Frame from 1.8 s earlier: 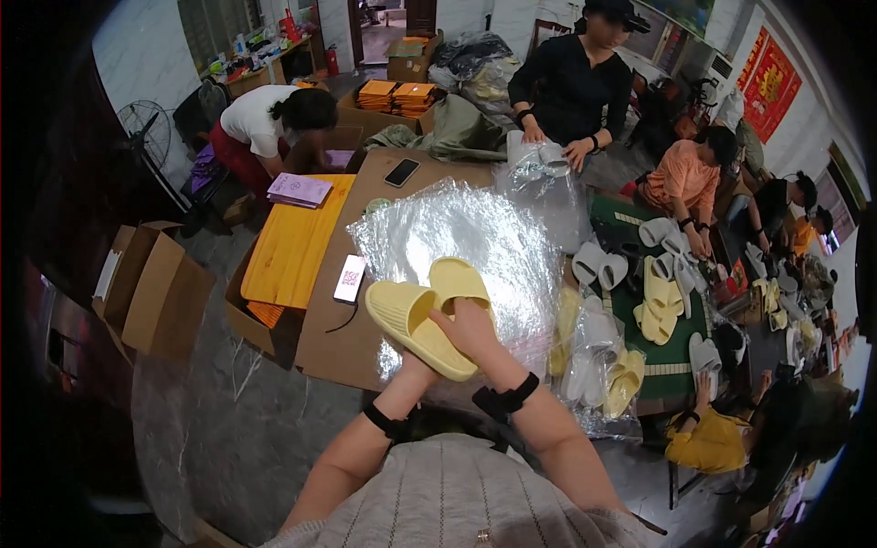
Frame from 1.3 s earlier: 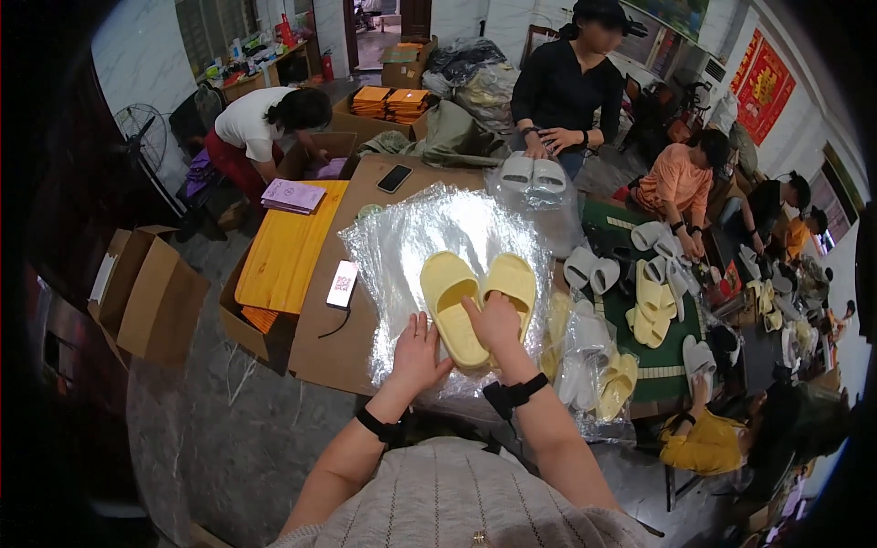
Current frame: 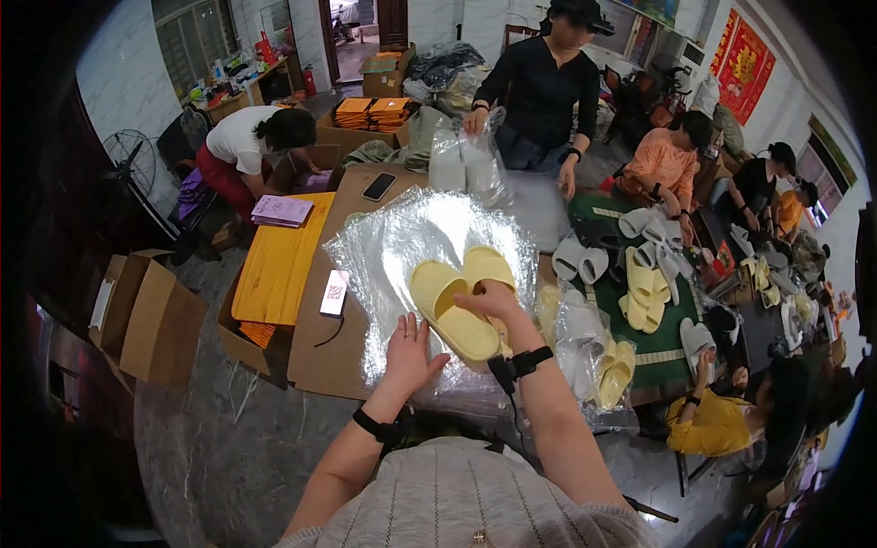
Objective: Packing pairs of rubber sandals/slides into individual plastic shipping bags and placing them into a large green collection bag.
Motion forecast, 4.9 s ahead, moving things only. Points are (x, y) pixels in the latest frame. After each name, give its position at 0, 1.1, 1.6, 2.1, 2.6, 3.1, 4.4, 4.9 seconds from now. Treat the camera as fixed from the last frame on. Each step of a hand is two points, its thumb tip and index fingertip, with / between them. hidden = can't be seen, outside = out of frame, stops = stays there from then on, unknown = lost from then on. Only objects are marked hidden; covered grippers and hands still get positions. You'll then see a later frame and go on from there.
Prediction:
pair of yellow slides: (466, 301) (531, 313) (507, 377) (500, 362) (506, 367) (468, 344) (458, 286) (479, 295)
clear plastic bag: (445, 288) (445, 288) (453, 293) (448, 295) (450, 294) (444, 300) (455, 302) (476, 307)
left hand: (447, 356)/(421, 320) (445, 360)/(443, 340) (435, 323)/(444, 322) (433, 326)/(442, 325) (449, 334)/(456, 324) (463, 342)/(475, 334) (432, 350)/(415, 310) (420, 353)/(389, 305)
right hand: (456, 296)/(473, 296) (547, 317)/(550, 326) (522, 391)/(521, 373) (504, 371)/(515, 366) (500, 375)/(516, 378) (475, 348)/(486, 352) (451, 296)/(467, 296) (479, 302)/(485, 304)

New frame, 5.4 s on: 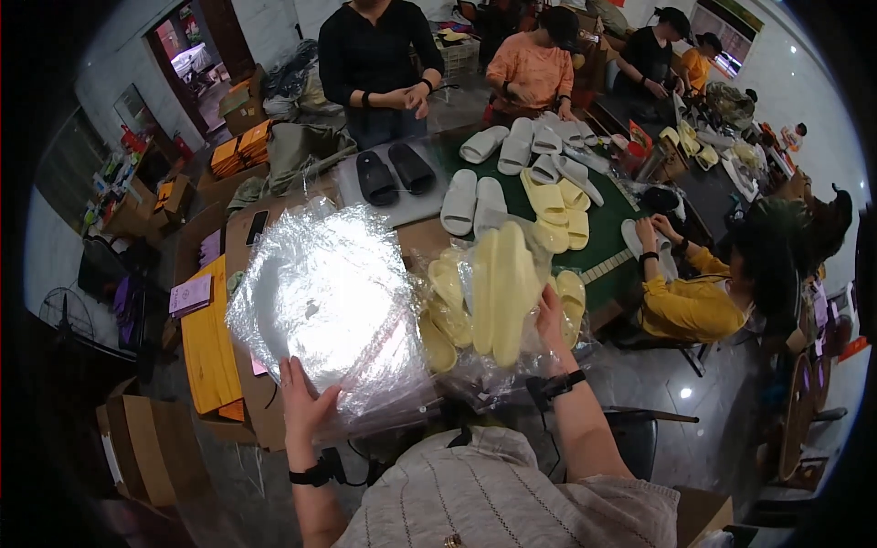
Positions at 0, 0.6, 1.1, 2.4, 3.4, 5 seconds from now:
pair of yellow slides: (503, 290) (458, 276) (463, 277) (438, 285) stops
pair of yellow slides: (560, 226) (560, 226) (560, 226) (511, 290) (355, 270) (311, 312)
clear plastic bag: (496, 304) (463, 300) (469, 295) (449, 304) stops
left hand: (336, 389)/(293, 358) (332, 392)/(291, 359) (328, 398)/(287, 364) (343, 395)/(302, 359) (353, 389)/(317, 343) (358, 398)/(336, 355)
right hand: (531, 289)/(526, 285) (452, 295)/(462, 267) (483, 258)/(487, 245) (603, 218)/(564, 223) (395, 293)/(393, 243) (289, 362)/(300, 315)

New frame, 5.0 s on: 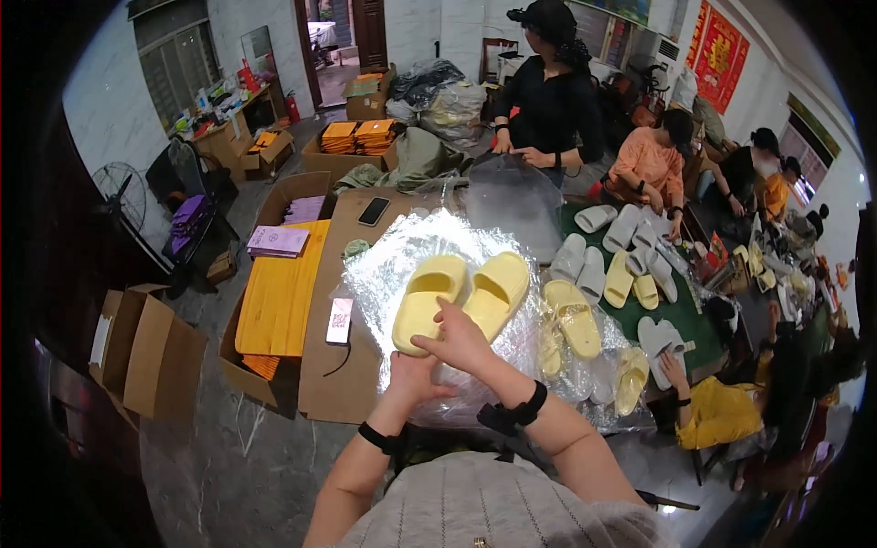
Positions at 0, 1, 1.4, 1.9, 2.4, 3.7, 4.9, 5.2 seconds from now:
pair of yellow slides: (459, 301) (481, 304) (466, 285) (553, 332) (568, 396) (524, 399) (452, 306) (478, 326)
clear plastic bag: (438, 322) (438, 322) (438, 322) (438, 322) (457, 329) (458, 317) (451, 316) (469, 331)
left hand: (453, 395)/(445, 350) (444, 402)/(453, 359) (430, 403)/(445, 371) (448, 387)/(451, 359) (445, 349)/(446, 344) (457, 341)/(465, 334) (458, 389)/(472, 364) (449, 403)/(454, 366)
right hand: (415, 337)/(440, 300) (473, 298)/(487, 295) (471, 300)/(483, 286) (564, 343)/(575, 330) (583, 397)/(588, 390) (541, 416)/(541, 405) (448, 312)/(453, 302) (478, 395)/(481, 374)

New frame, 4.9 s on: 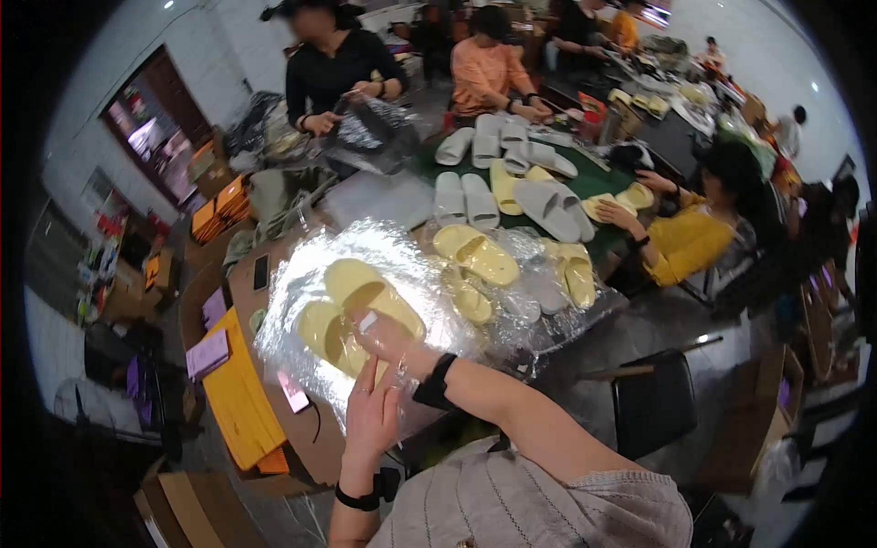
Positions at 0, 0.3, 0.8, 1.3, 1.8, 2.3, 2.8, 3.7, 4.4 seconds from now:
pair of yellow slides: (356, 318) (384, 322) stops
clear plastic bag: (363, 326) (389, 330) stops
green woven sack: hidden hidden (810, 352) (794, 342) (816, 332) (655, 376) (478, 392) (631, 419) (681, 423)
left hand: (399, 394)/(396, 365) (409, 406)/(390, 371) (411, 412)/(377, 363) (581, 385)/(580, 346) (652, 402)/(668, 326) (610, 417)/(629, 353) (599, 394)/(596, 346) (559, 317)/(556, 304) (622, 444)/(630, 417)
right hand: (356, 326)/(357, 314) (427, 384)/(413, 365) (721, 380)/(728, 387) (784, 391)/(780, 390) (828, 403)/(830, 386) (654, 397)/(638, 379) (648, 381)/(629, 367) (691, 471)/(686, 455) (696, 411)/(685, 389)

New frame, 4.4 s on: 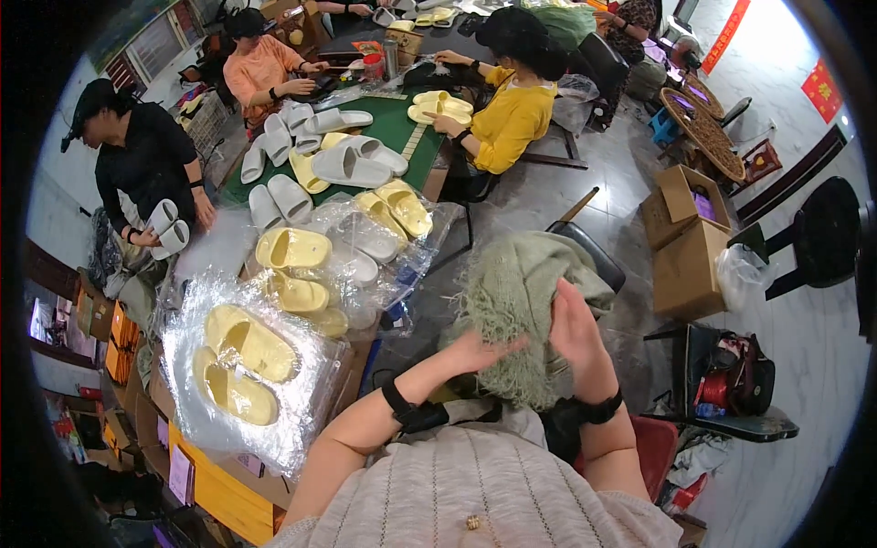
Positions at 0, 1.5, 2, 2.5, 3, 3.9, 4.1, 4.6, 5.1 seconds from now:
green woven sack: (528, 312) (468, 276) (452, 277) (464, 304) (484, 265) (447, 243) (450, 264) (430, 273) (421, 258)
left hand: (514, 351)/(511, 318) (394, 271)/(379, 273) (392, 244)/(392, 241) (450, 292)/(453, 289) (463, 348)/(467, 335) (425, 304)/(424, 289) (430, 316)/(425, 302) (408, 305)/(400, 308) (394, 295)/(384, 299)
right hand: (569, 280)/(544, 263) (578, 273)/(562, 256) (573, 267)/(568, 256) (516, 266)/(503, 253) (562, 215)/(544, 212) (462, 288)/(445, 260) (461, 294)/(454, 290) (438, 290)/(436, 289) (447, 279)/(443, 283)

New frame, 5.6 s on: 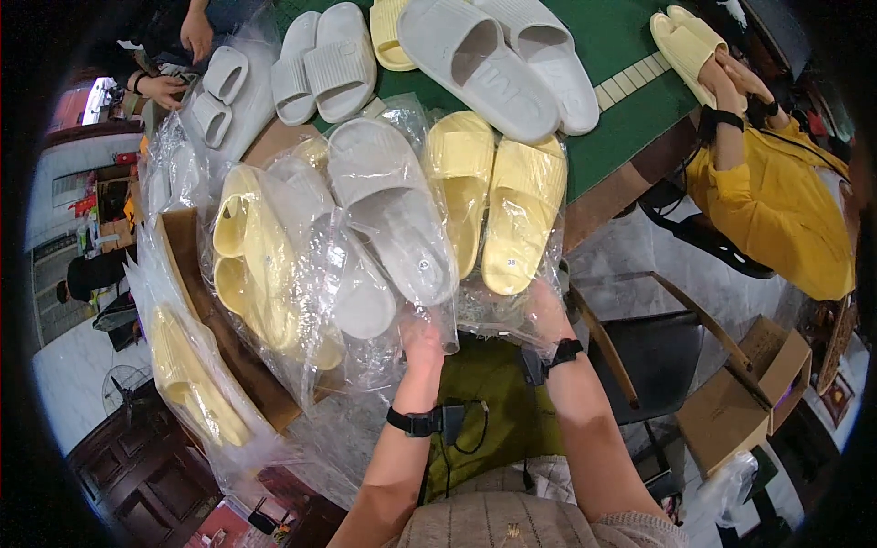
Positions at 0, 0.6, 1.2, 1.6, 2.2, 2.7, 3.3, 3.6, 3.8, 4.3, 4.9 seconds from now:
green woven sack: (491, 312) (490, 319) (498, 309) (510, 303) (474, 321) (554, 374) (515, 313) (490, 319) (491, 329) (498, 359) (505, 368)
black chair with wooden armrests: (644, 367) (644, 367) (644, 367) (644, 367) (644, 367) (644, 367) (647, 388) (636, 408) (627, 414) (614, 446) (614, 446)
left hand: (433, 304)/(411, 289) (430, 304)/(413, 296) (395, 301)/(394, 285) (497, 381)/(479, 353) (451, 391)/(446, 392) (494, 432)/(523, 390) (453, 401)/(459, 374) (463, 388)/(460, 387) (471, 391)/(469, 388) (480, 482)/(482, 482) (507, 431)/(517, 404)
right hand: (526, 273)/(512, 262) (535, 270)/(533, 263) (533, 258)/(529, 248) (553, 284)/(565, 276) (486, 330)/(486, 320) (674, 412)/(662, 396) (617, 369)/(626, 362) (594, 398)/(593, 394) (567, 416)/(568, 414) (536, 359)/(544, 356) (573, 397)/(567, 384)

